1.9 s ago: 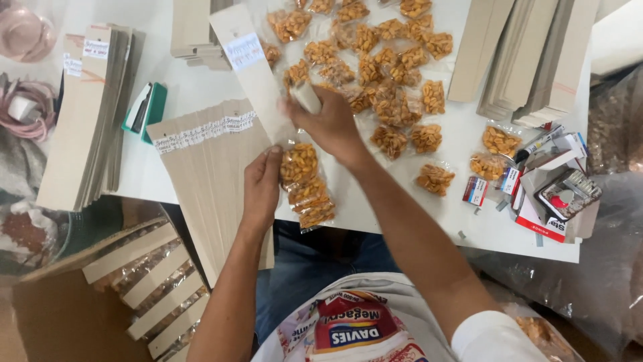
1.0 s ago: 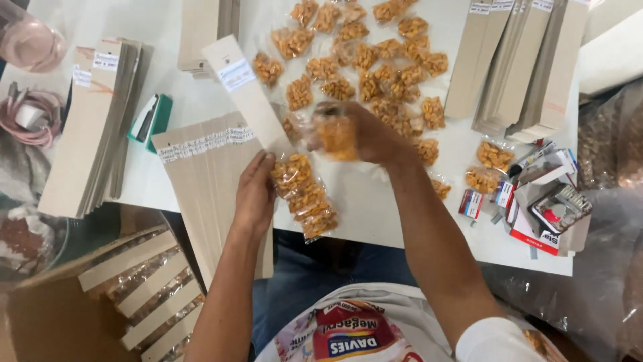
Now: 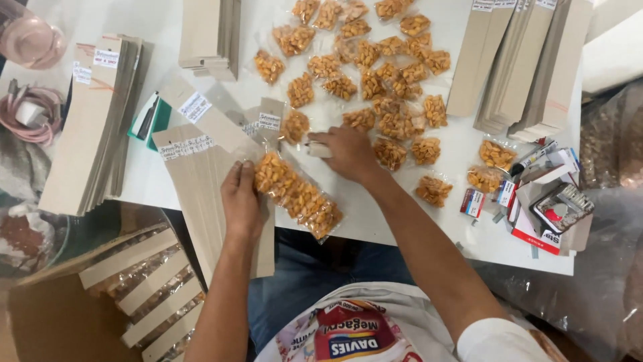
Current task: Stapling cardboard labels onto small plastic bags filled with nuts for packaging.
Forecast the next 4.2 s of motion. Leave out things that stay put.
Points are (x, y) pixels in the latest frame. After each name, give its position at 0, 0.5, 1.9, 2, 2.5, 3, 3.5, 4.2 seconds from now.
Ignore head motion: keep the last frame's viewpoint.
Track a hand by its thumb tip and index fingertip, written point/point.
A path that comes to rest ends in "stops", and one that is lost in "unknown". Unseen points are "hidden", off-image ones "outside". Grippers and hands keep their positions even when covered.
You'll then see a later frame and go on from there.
beige handheld stapler: (320, 149) (332, 117) (322, 116) (336, 110) (320, 101) (325, 77) (340, 41) (301, 86)
labelled cardboard strip with nut bags: (257, 161) (284, 156) (294, 158) (291, 158) (309, 151) (319, 155) (294, 151) (302, 162)
small bag of nuts: (295, 126) (299, 164) (300, 162) (295, 160) hidden hidden hidden hidden
small bag of nuts: (340, 86) (340, 86) (340, 86) (342, 85) (309, 142) (326, 140) (284, 127) hidden
small bag of nuts: (323, 66) (323, 66) (323, 66) (323, 66) (323, 66) (323, 66) (326, 66) (292, 136)
left hand: (254, 165)/(256, 163) (267, 144)/(268, 137) (278, 151)/(291, 155) (272, 150)/(282, 154) (275, 130)/(297, 128) (301, 137)/(316, 153) (260, 126)/(269, 139) (272, 122)/(287, 134)
right hand: (320, 158)/(313, 142) (311, 146)/(316, 143) (321, 113)/(326, 107) (342, 113)/(341, 104) (308, 114)/(318, 108) (319, 52)/(319, 94) (328, 46)/(343, 47) (277, 96)/(293, 98)

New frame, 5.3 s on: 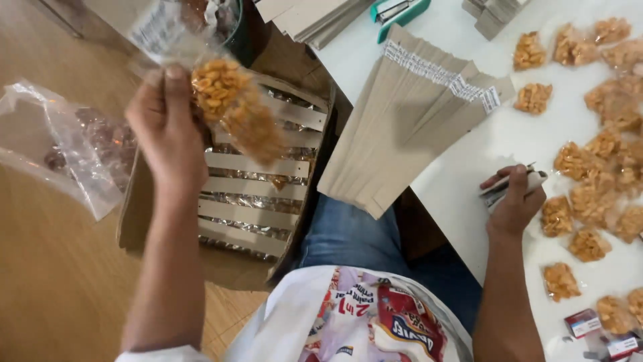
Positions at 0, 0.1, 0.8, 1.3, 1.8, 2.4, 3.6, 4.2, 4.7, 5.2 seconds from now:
beige handheld stapler: (514, 187) (512, 188) (572, 209) (617, 153) (593, 10) outside (522, 214) (610, 225) outside outside
labelled cardboard strip for nut bags: hidden hidden hidden (444, 148) (444, 148) (444, 148) (423, 149) (589, 31) outside outside
small bag of nuts: (218, 82) (231, 94) hidden hidden hidden hidden hidden hidden hidden hidden
small bag of nuts: hidden hidden hidden hidden hidden hidden (503, 175) (521, 220) (574, 193) (580, 175)
left hand: (184, 78)/(199, 105) (213, 110)/(221, 121) (280, 144)/(284, 132) (486, 148)/(502, 97) (475, 143)/(491, 93) (480, 139)/(495, 91) (403, 188)/(399, 165) (521, 155)/(527, 156) (640, 155)/(642, 164) (618, 146)/(628, 132)
right hand: (521, 166)/(501, 175) (519, 167)/(498, 176) (555, 199)/(571, 202) (602, 151)/(639, 134) (573, 32)/(580, 15) outside (511, 216)/(550, 209) (577, 207)/(587, 204) (619, 176)/(641, 164) outside

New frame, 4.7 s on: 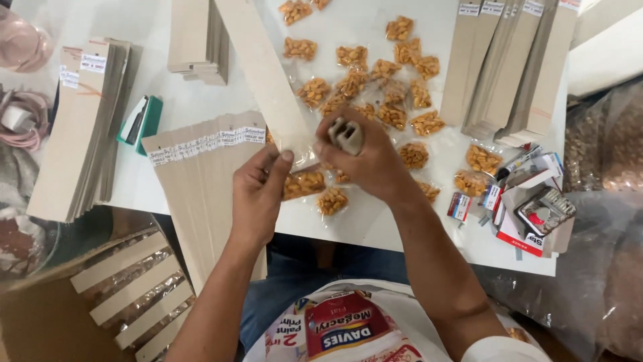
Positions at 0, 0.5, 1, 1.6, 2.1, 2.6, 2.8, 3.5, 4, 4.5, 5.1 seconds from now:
beige handheld stapler: (347, 136) (349, 109) (316, 121) (329, 126) (323, 103) (321, 117) (341, 123) (315, 181) (325, 179) (314, 131) (296, 210)
labelled cardboard strip for nut bags: (263, 70) (261, 59) (303, 118) (261, 66) (265, 64) (260, 77) (250, 99) (258, 91) (274, 91) (270, 105) (252, 97)
small bag of nuts: (303, 184) (302, 165) (300, 169) (298, 173) hidden hidden hidden (295, 190) hidden hidden hidden
left hand: (294, 144)/(304, 145) (292, 138)/(293, 122) (299, 165)/(286, 134) (282, 147)/(291, 156) (285, 143)/(295, 158) (289, 169)/(297, 166) (294, 168)/(293, 153) (280, 159)/(290, 157) (288, 163)/(297, 176) (286, 185)/(296, 198) (255, 160)/(283, 158)
right hand: (315, 151)/(316, 136) (313, 120)/(320, 108) (311, 94)/(315, 112) (311, 131)/(320, 131) (297, 108)/(307, 111) (308, 128)/(322, 121) (347, 127)/(352, 117) (317, 158)/(320, 163) (315, 168)/(318, 170) (294, 129)/(289, 133) (292, 186)/(293, 185)

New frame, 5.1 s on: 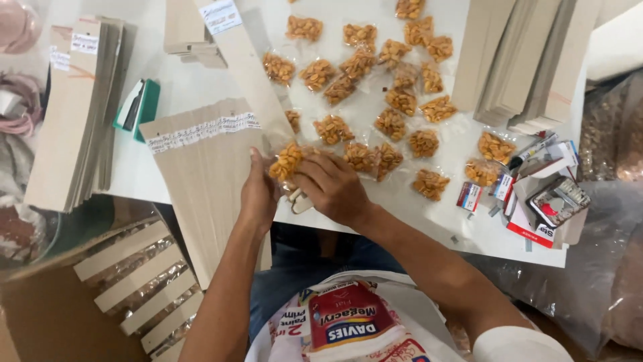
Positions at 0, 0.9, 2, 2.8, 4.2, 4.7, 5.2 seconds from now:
beige handheld stapler: (300, 200) (345, 120) (322, 127) (303, 100) (298, 104) (312, 119) (279, 204)
labelled cardboard strip for nut bags: (253, 80) (285, 94) (260, 99) (271, 107) (280, 124) (237, 143) (252, 133)
small bag of nuts: hidden (306, 200) (305, 203) (311, 200) (310, 218) (301, 218) (300, 224)
left hand: (257, 148)/(286, 146) (292, 158)/(298, 154) (277, 156)/(281, 149) (288, 171)/(292, 165) (286, 173)/(293, 161) (241, 164)/(237, 157) (252, 152)/(270, 160)
right hand: (295, 175)/(296, 174) (318, 120)/(319, 129) (316, 135)/(320, 123) (296, 88)/(282, 114) (284, 86)/(284, 122) (299, 130)/(307, 119) (265, 187)/(272, 179)

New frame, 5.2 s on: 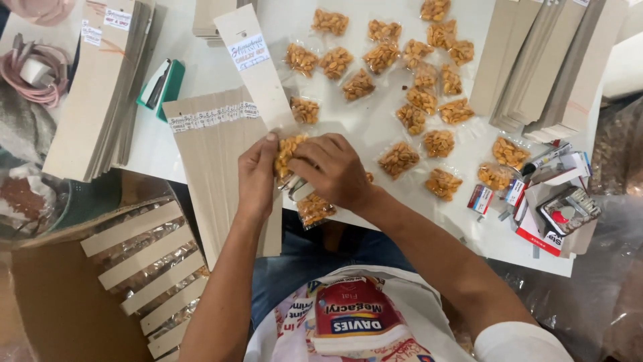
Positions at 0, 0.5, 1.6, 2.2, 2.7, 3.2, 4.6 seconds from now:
beige handheld stapler: (298, 187) (315, 89) (309, 94) (339, 104) (366, 187) (352, 158) (317, 164)
labelled cardboard strip for nut bags: (276, 116) (297, 120) (282, 123) (291, 126) (276, 131) (284, 120) (310, 131)
small bag of nuts: (315, 209) (318, 208) (320, 214) (330, 217) (345, 224) (338, 195) (341, 213)
left hand: (275, 135)/(291, 144) (295, 154)/(301, 154) (278, 124)/(292, 141) (285, 136)/(288, 130) (261, 121)/(255, 115) (274, 119)/(267, 110) (294, 108)/(308, 119)
right hand: (286, 169)/(293, 162) (306, 67)/(304, 104) (289, 99)/(303, 97) (314, 112)/(317, 118) (344, 208)/(333, 181) (330, 153)/(328, 157) (305, 138)/(310, 137)

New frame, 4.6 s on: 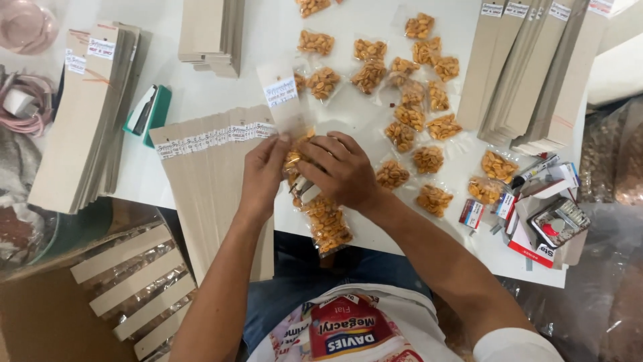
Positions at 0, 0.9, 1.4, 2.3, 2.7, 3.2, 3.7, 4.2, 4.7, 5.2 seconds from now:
beige handheld stapler: (306, 190) (321, 125) (328, 92) (334, 119) (349, 150) (362, 147) (436, 110) (454, 159) (437, 134) (378, 198)
labelled cardboard strip for nut bags: (299, 156) (308, 156) (313, 160) (295, 194) outside (147, 273) hidden hidden hidden hidden
labelled cardboard strip: hidden hidden hidden hidden hidden hidden (272, 194) (272, 194) (264, 193) (231, 153)
small bag of nuts: (433, 199) (433, 199) (433, 199) (433, 199) (433, 199) (433, 199) (433, 199) (433, 199) (433, 199) (370, 177)
left hand: (282, 134)/(296, 144) (289, 131)/(297, 127) (275, 118)/(296, 120) (273, 197)/(289, 192) outside (209, 266)/(197, 252) (221, 235)/(216, 225) (286, 244)/(259, 223) (267, 250)/(246, 230) (252, 237)/(242, 233)
right hand: (294, 165)/(298, 163) (394, 90)/(395, 75) (312, 106)/(322, 96) (327, 125)/(342, 130) (331, 143)/(334, 150) (348, 146)/(351, 145) (427, 126)/(438, 96) (451, 168)/(463, 147) (410, 128)/(411, 140) (382, 206)/(385, 189)

